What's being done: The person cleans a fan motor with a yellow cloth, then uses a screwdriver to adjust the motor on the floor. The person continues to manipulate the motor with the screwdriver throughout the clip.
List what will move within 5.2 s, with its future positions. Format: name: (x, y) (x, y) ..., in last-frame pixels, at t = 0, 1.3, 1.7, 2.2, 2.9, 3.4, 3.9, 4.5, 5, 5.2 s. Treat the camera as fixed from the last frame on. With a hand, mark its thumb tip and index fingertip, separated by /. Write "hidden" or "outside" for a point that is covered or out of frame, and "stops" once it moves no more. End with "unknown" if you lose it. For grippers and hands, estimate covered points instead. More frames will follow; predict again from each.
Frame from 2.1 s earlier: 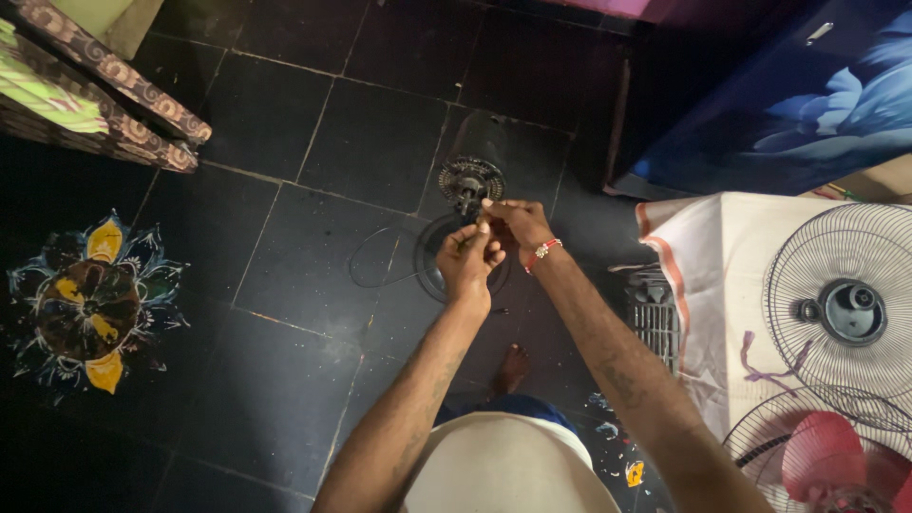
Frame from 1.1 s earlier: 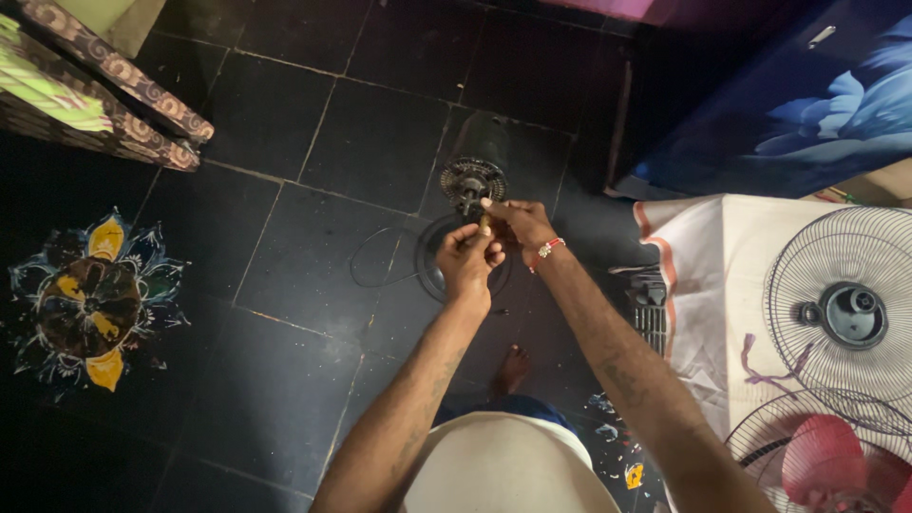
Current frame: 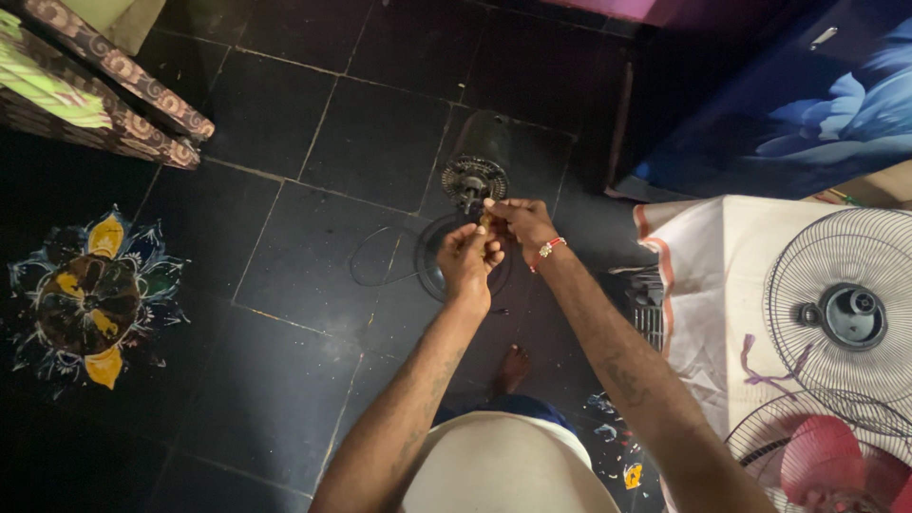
yellow-handled screwdriver: (486, 219) (485, 219) (486, 220) (486, 216) (486, 219) (484, 218) (485, 218) (518, 229) (669, 242) (748, 271)
left hand: (483, 228)/(476, 225) (482, 228)/(478, 228) (488, 228)/(480, 229) (484, 227)/(478, 227) (481, 229)/(477, 230) (484, 229)/(478, 230) (485, 229)/(477, 231) (516, 236)/(512, 236) (666, 254)/(657, 251) (742, 279)/(728, 274)
right hand: (488, 200)/(489, 213) (490, 201)/(488, 213) (491, 201)/(484, 210) (490, 198)/(494, 216) (492, 201)/(486, 210) (487, 201)/(488, 214) (488, 201)/(486, 214) (520, 209)/(519, 218) (675, 232)/(675, 238) (771, 269)/(759, 265)

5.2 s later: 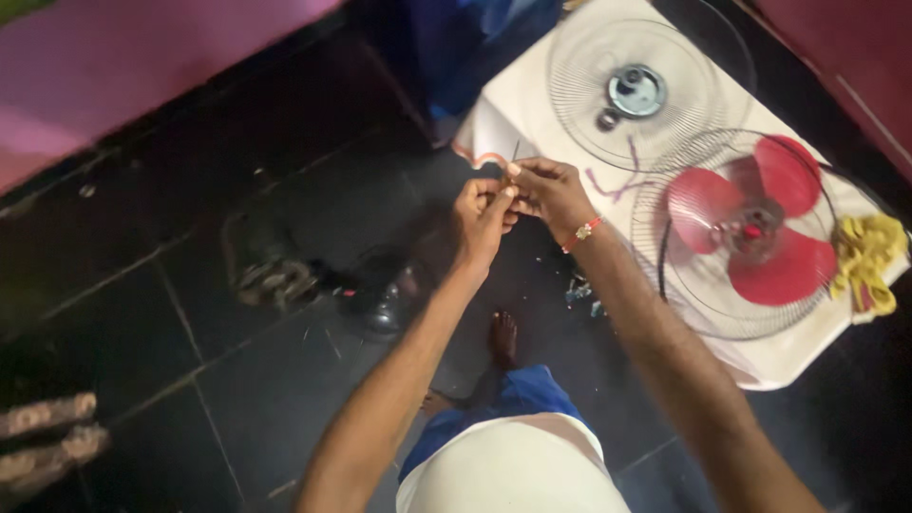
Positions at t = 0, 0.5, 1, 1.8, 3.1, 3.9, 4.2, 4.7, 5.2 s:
yellow-handled screwdriver: (509, 180) (623, 162) (648, 149) (642, 137) (429, 195) (354, 300) (358, 305) (355, 328) (350, 344)
left hand: (510, 189)/(502, 191) (622, 168)/(621, 160) (658, 156)/(648, 151) (653, 141)/(645, 139) (432, 211)/(442, 210) (357, 317)/(350, 296) (364, 323)/(358, 307) (360, 346)/(359, 332) (348, 361)/(354, 346)
right hand: (518, 168)/(512, 169) (644, 163)/(641, 161) (680, 157)/(679, 151) (658, 150)/(654, 142) (452, 204)/(440, 202) (364, 267)/(351, 264) (364, 275)/(351, 273) (357, 302)/(342, 299) (350, 315)/(338, 315)

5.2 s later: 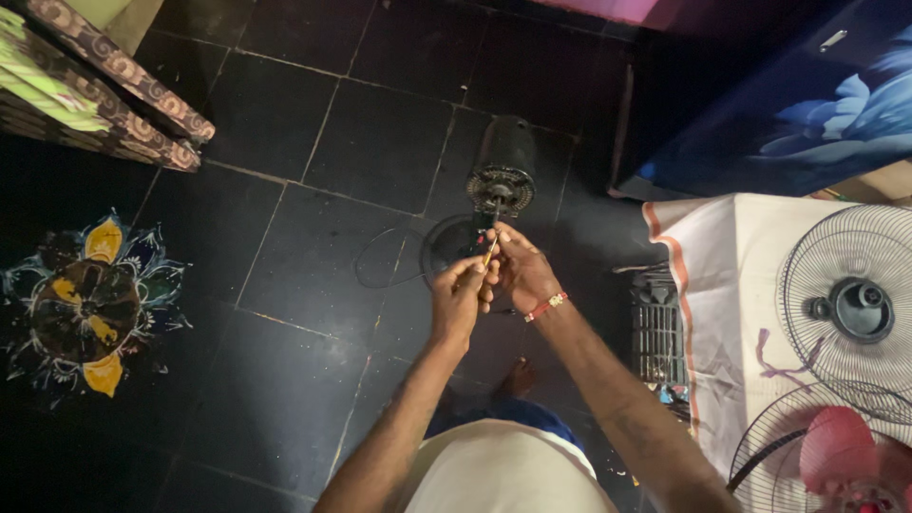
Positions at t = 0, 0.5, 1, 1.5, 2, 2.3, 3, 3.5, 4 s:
yellow-handled screwdriver: (489, 255) (478, 257) (473, 232) (477, 223) (476, 220) (475, 218) (473, 218) stops
left hand: (482, 265)/(493, 259) (477, 266)/(481, 259) (475, 244)/(470, 241) (479, 233)/(471, 229) (477, 232)/(471, 229) (477, 231)/(470, 227) (473, 229)/(469, 224) (471, 229)/(466, 220) (468, 227)/(463, 217)
right hand: (505, 234)/(495, 227) (493, 234)/(484, 233) (486, 213)/(478, 211) (490, 203)/(483, 201) stops

